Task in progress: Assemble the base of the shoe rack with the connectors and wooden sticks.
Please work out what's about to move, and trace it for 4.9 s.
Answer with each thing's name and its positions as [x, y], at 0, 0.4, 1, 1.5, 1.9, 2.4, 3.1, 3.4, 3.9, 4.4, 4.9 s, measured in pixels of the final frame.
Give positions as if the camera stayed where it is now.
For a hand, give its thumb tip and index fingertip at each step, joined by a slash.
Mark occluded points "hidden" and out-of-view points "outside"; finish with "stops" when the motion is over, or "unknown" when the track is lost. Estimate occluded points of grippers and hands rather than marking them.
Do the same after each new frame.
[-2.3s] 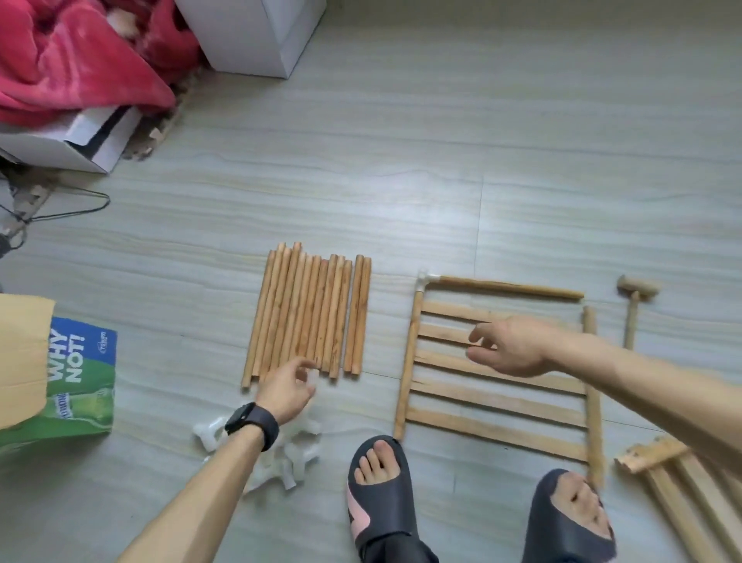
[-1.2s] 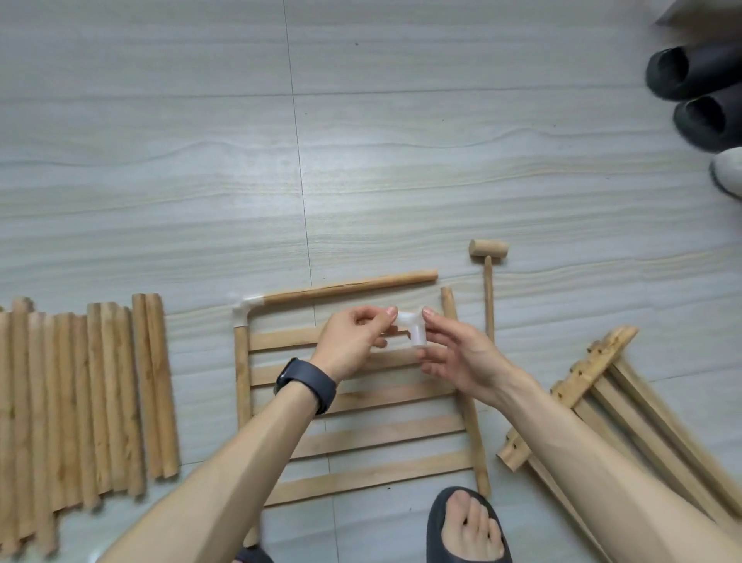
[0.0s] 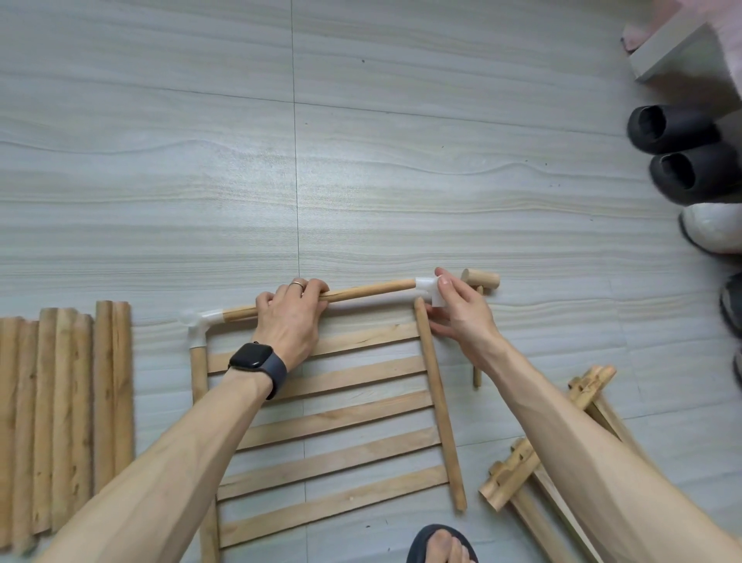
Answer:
slatted wooden shelf panel: [325, 420] [325, 420] [324, 416] [331, 419] [330, 422] [329, 426] [332, 431] [331, 432] [338, 440] [323, 427] [321, 417]
round wooden stick: [321, 298] [311, 297] [291, 286] [284, 286] [262, 295] [258, 298] [275, 301] [276, 300] [322, 304] [288, 292] [282, 293]
white plastic corner connector: [199, 324] [192, 325] [168, 330] [172, 328] [174, 328] [173, 329] [185, 328] [184, 329] [196, 326] [167, 330] [158, 330]
white plastic corner connector: [431, 288] [417, 279] [405, 249] [410, 248] [412, 249] [411, 252] [423, 265] [422, 266] [444, 290] [405, 261] [396, 263]
left hand: [321, 295]/[322, 288] [313, 293]/[316, 284] [398, 250]/[401, 235] [394, 248]/[406, 231] [397, 248]/[408, 233] [397, 251]/[409, 234] [407, 262]/[420, 246] [408, 262]/[421, 247] [429, 282]/[441, 271] [334, 277]/[308, 299] [327, 275]/[303, 294]
right hand: [439, 279]/[435, 270] [426, 268]/[417, 258] [413, 266]/[389, 274] [422, 257]/[396, 286] [423, 258]/[412, 294] [422, 260]/[415, 293] [430, 275]/[421, 301] [432, 276]/[418, 300] [454, 252]/[409, 290] [399, 239]/[399, 282] [388, 238]/[383, 277]

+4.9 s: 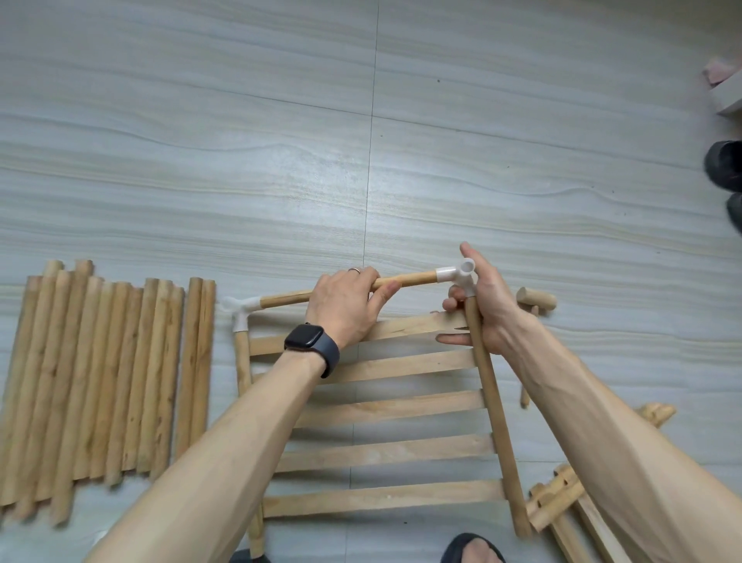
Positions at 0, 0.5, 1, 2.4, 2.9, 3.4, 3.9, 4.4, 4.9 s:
slatted wooden shelf panel: [371, 410] [361, 407] [372, 419] [378, 392] [387, 387] [385, 402] stops
round wooden stick: [350, 289] [333, 284] [360, 293] [382, 284] [398, 293] [387, 306] stops
white plastic corner connector: [241, 309] [202, 312] [231, 302] [279, 281] [295, 272] [284, 275] stops
white plastic corner connector: [463, 273] [461, 267] [482, 287] [480, 294] [499, 317] [484, 339] stops
white plastic corner connector: hidden hidden hidden hidden hidden hidden hidden [225, 486] [278, 499]
left hand: [392, 277]/[366, 292] [295, 259]/[262, 234] [253, 287]/[251, 303] [271, 387]/[257, 357] [263, 389]/[255, 349] outside outside [206, 476]/[242, 481] [262, 504]/[281, 510]
right hand: [454, 249]/[445, 285] [458, 246]/[456, 288] [462, 271]/[455, 304] [424, 417]/[443, 370] [425, 409]/[445, 363] [342, 523]/[330, 449] [345, 523]/[328, 446] [329, 507]/[337, 444] [299, 511]/[294, 528]

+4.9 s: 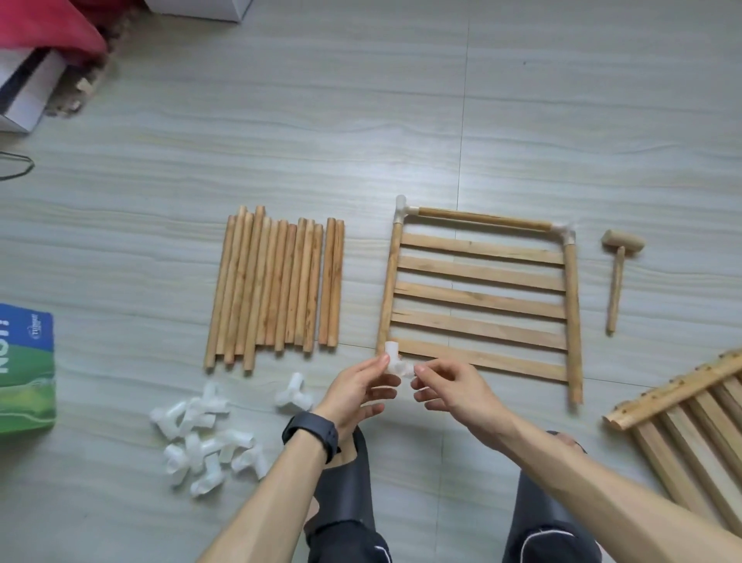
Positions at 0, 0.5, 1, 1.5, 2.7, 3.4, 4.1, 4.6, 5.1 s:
white plastic corner connector: [397, 363] [375, 389] [378, 369] [384, 378] [389, 350] stops
white plastic corner connector: [294, 395] [294, 395] [294, 395] hidden [377, 347] [478, 353] [556, 387] [567, 380] [574, 373]
left hand: [390, 354]/[400, 367] [382, 384]/[371, 385] [381, 368]/[378, 365] [387, 391]/[392, 318] [380, 323]/[384, 329] [474, 340]/[475, 332] [439, 372]/[439, 318] [407, 354]/[430, 314] [408, 350]/[431, 310]
right hand: [416, 365]/[411, 378] [417, 375]/[422, 363] [439, 355]/[420, 328] [450, 361]/[422, 336] [426, 367]/[428, 356] [483, 356]/[482, 350] [555, 372]/[557, 385] [574, 368]/[571, 375] [579, 374]/[594, 364]

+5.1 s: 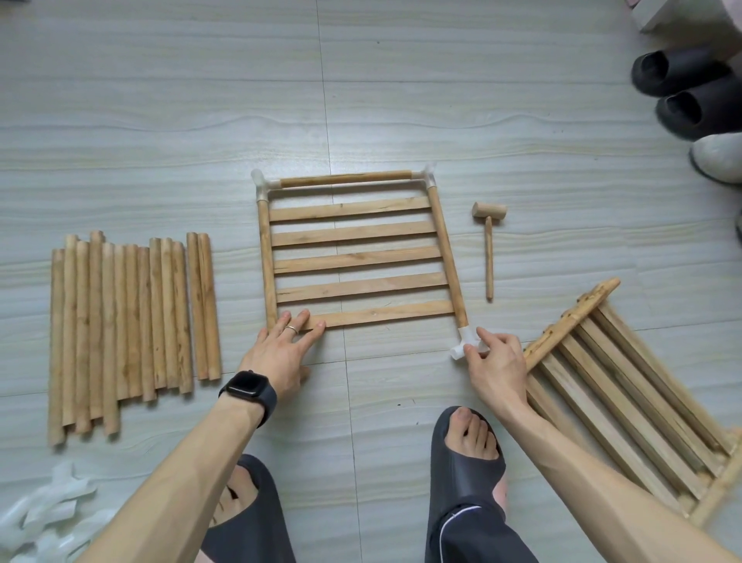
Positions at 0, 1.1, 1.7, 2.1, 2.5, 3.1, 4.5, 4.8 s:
round wooden stick: [57, 346] [53, 340] [253, 293] [409, 351] [399, 361] [384, 355] [373, 355] [366, 361]
left hand: [304, 361]/[321, 314] [61, 406]/[37, 387] [176, 347]/[171, 330] [287, 364]/[266, 357] [275, 359]/[267, 380] [273, 355]/[263, 370] [327, 357]/[309, 354] [329, 361]/[313, 347]
right hand: [468, 345]/[481, 331] [339, 369]/[328, 313] [282, 348]/[307, 317] [407, 342]/[400, 356] [403, 352]/[396, 364] [376, 343]/[368, 358] [467, 338]/[473, 366] [460, 344]/[460, 359]

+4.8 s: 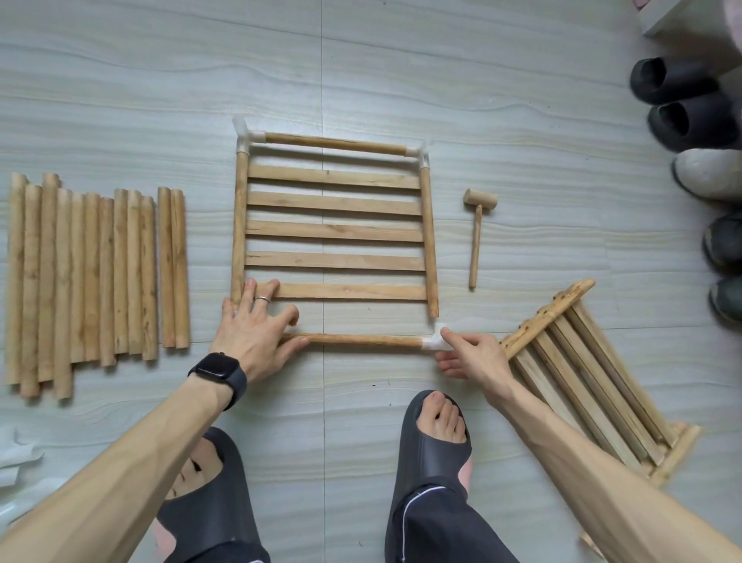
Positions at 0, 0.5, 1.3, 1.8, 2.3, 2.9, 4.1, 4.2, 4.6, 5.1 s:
slatted wooden shelf panel: [335, 232] [335, 232] [321, 218] [317, 204] [318, 180] [330, 200] [318, 174] [311, 179] [304, 224] [238, 219]
round wooden stick: [336, 144] [336, 144] [306, 132] [295, 112] [278, 87] [308, 109] [217, 72] [214, 75] [210, 79] [177, 79]
white plastic corner connector: [243, 135] [243, 135] [212, 139] [199, 136] [193, 137] [216, 137] [222, 180] [222, 179] [228, 182] [204, 183]
white plastic corner connector: [421, 153] [421, 153] [391, 129] [386, 90] [368, 38] [401, 79] outside outside outside outside
white plastic corner connector: hidden hidden hidden hidden hidden [261, 328] [342, 375] [340, 382] [333, 393] [303, 407]
white plastic corner connector: [438, 339] [431, 345] [450, 300] [454, 292] [465, 260] [471, 288] [481, 329] [470, 343] [422, 353] [413, 360]
round wooden stick: [345, 340] [337, 345] [357, 319] [353, 315] [360, 299] [359, 313] [411, 342] [405, 351] [380, 368] [356, 377]
left hand: [308, 338]/[291, 322] [303, 345]/[280, 285] [305, 328]/[281, 276] [299, 329]/[275, 276] [304, 332]/[271, 261] [258, 331]/[259, 281] [422, 115]/[409, 157] [416, 119]/[400, 165] [382, 147]/[381, 169] [350, 159]/[357, 157]
right hand: [441, 331]/[439, 345] [445, 335]/[432, 343] [452, 274]/[426, 287] [449, 262]/[427, 264] [459, 222]/[444, 235] [467, 247]/[455, 266] [420, 192]/[459, 273] [409, 210]/[448, 281] [365, 276]/[400, 314] [399, 206]/[365, 328]

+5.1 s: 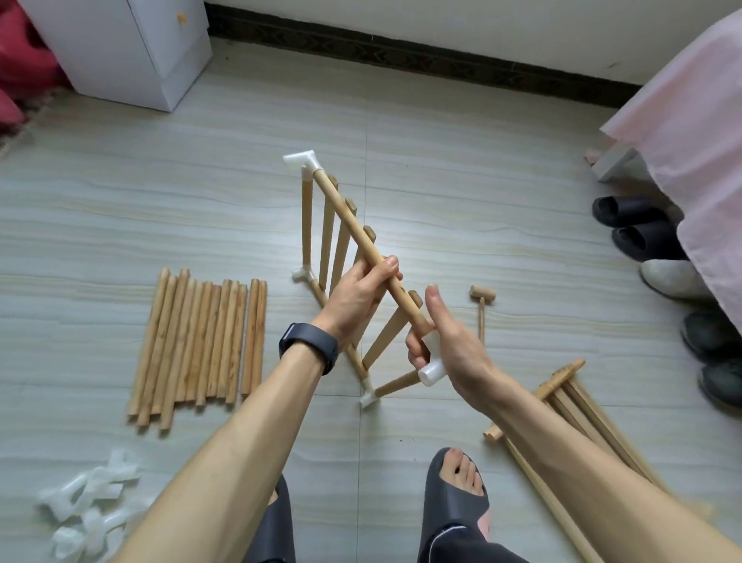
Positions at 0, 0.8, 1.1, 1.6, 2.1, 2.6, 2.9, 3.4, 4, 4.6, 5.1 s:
slatted wooden shelf panel: [357, 284] [361, 285] [363, 285] [360, 281] [357, 284] [356, 277] [355, 276] [351, 280] [371, 271] [361, 272] [348, 309]
round wooden stick: [307, 224] [309, 224] [311, 224] [311, 226] [305, 231] [305, 229] [304, 229] [297, 233] [324, 224] [314, 225] [341, 251]
white plastic corner connector: [304, 275] [305, 275] [306, 274] [308, 276] [304, 281] [301, 279] [300, 280] [292, 285] [305, 276] [301, 278] [281, 273]
white plastic corner connector: [305, 160] [307, 166] [310, 165] [308, 167] [298, 170] [303, 169] [303, 169] [297, 174] [341, 165] [324, 179] [402, 228]
white plastic corner connector: [369, 397] [362, 392] [364, 391] [365, 391] [368, 394] [361, 389] [357, 393] [357, 395] [350, 396] [346, 396] [258, 400]
white plastic corner connector: [432, 363] [427, 364] [430, 371] [426, 361] [436, 357] [437, 351] [429, 353] [435, 343] [455, 350] [433, 354] [443, 392]
round wooden stick: [399, 383] [393, 381] [396, 382] [395, 380] [401, 378] [398, 374] [392, 376] [397, 372] [401, 377] [389, 378] [348, 402]
left hand: [397, 262]/[399, 261] [396, 257]/[398, 267] [397, 257]/[400, 271] [392, 254]/[397, 266] [389, 260]/[395, 270] [389, 255]/[393, 268] [389, 250]/[395, 263] [385, 261]/[392, 271] [420, 244]/[421, 265] [403, 247]/[406, 266] [406, 328]/[407, 311]
right hand: [423, 283]/[405, 349] [429, 295]/[408, 347] [434, 296]/[408, 342] [426, 293]/[402, 331] [432, 286]/[414, 334] [436, 284]/[418, 333] [424, 289]/[406, 331] [425, 275]/[416, 323] [453, 295]/[438, 318] [433, 293]/[409, 325] [437, 353]/[436, 369]

